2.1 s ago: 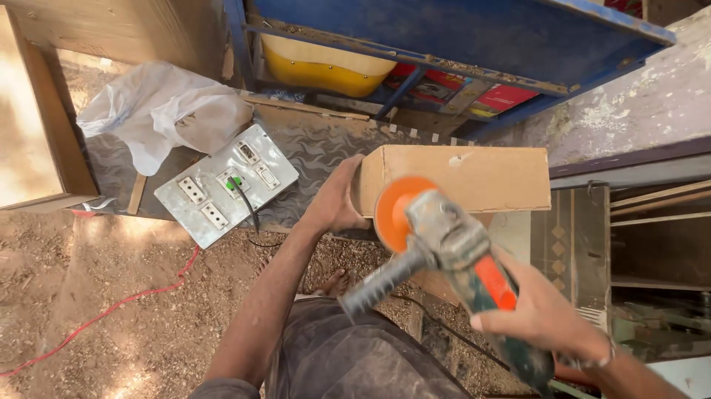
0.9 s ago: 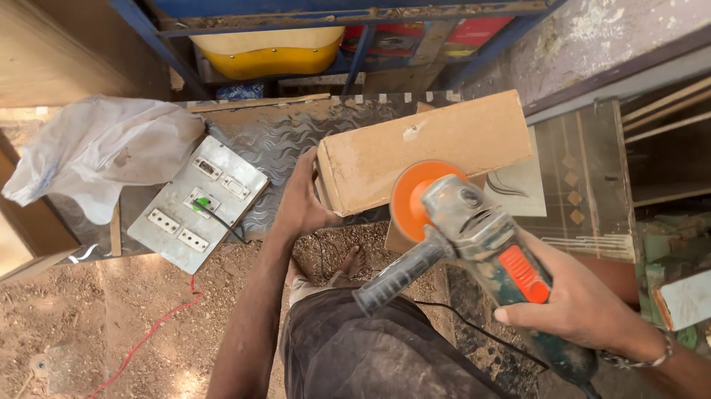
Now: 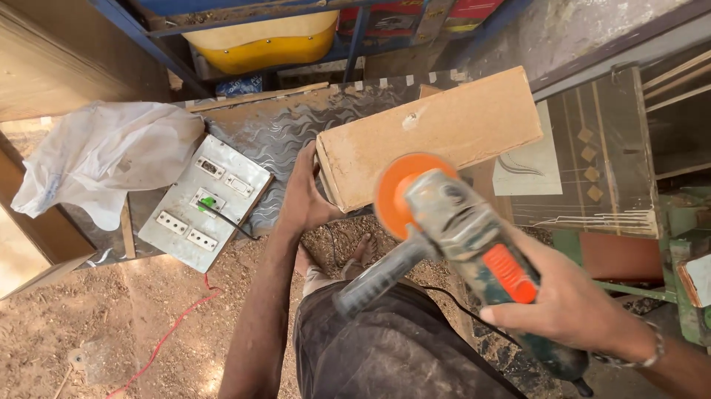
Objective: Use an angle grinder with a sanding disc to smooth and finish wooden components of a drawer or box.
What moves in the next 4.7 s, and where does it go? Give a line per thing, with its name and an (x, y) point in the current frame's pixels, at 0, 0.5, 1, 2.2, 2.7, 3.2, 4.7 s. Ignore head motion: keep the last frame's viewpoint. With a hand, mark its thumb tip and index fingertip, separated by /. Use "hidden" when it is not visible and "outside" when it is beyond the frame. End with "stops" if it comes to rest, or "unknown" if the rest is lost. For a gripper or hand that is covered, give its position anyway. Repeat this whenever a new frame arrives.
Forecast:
angle grinder with orange disc: (478, 253) (555, 247) (479, 256) (541, 253) (475, 275) (536, 264) (581, 248)
wooden drawer box: (428, 139) (422, 145) (427, 143) (414, 158) (415, 152) (411, 156) (392, 164)
left hand: (357, 208)/(322, 135) (355, 208)/(318, 138) (361, 210)/(323, 137) (357, 203)/(328, 158) (358, 200)/(329, 154) (352, 209)/(324, 161) (342, 215)/(329, 178)
right hand: (488, 320)/(481, 225) (543, 306)/(548, 237) (488, 320)/(485, 234) (534, 308)/(536, 259) (493, 343)/(485, 233) (537, 322)/(544, 232) (574, 301)/(565, 240)

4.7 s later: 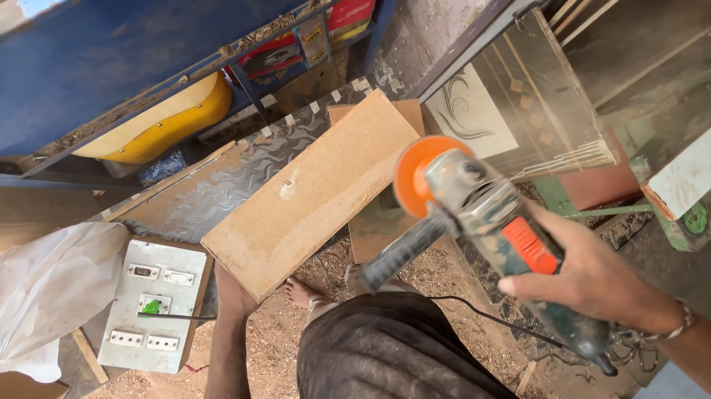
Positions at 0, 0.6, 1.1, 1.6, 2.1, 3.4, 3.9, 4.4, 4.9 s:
angle grinder with orange disc: (500, 227) (466, 239) (526, 206) (490, 187) (473, 185) (378, 169) (424, 229) (568, 213) (556, 233)
wooden drawer box: (313, 196) (311, 196) (314, 201) (306, 200) (309, 196) (296, 175) (311, 178) (306, 174) (257, 158)
left hand: (282, 268)/(256, 238) (280, 265)/(254, 235) (281, 267)/(264, 242) (277, 270)/(256, 240) (270, 260)/(230, 228) (265, 264)/(197, 216) (271, 245)/(224, 211) (228, 270)/(186, 222) (345, 141)/(280, 43)
right hand: (503, 292)/(488, 220) (480, 295)/(464, 234) (530, 260)/(520, 217) (491, 250)/(478, 185) (475, 245)/(469, 176) (382, 230)/(379, 171) (433, 289)/(418, 202) (590, 224)/(560, 207) (564, 264)/(536, 215)

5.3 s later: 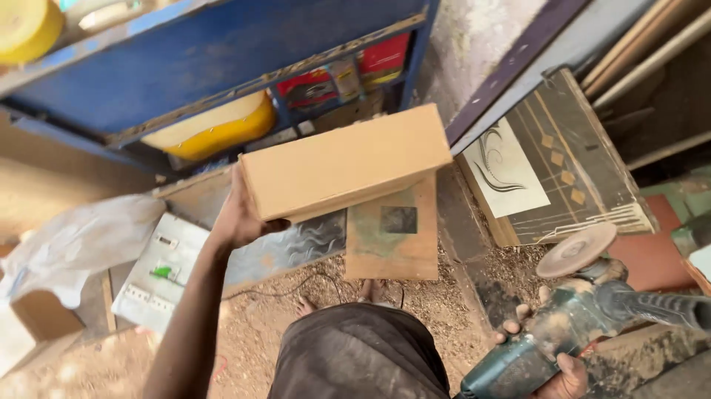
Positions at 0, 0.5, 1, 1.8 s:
angle grinder with orange disc: (561, 324) (519, 290) (499, 258) (387, 247)
wooden drawer box: (344, 166) (309, 187) (278, 189) (278, 189)
left hand: (287, 221)/(256, 155) (255, 246)/(206, 195) (441, 368)/(440, 322) (274, 250)/(207, 200)
right hand: (562, 354)/(544, 295) (523, 326)/(505, 273) (536, 290)/(489, 260) (395, 311)/(397, 242)

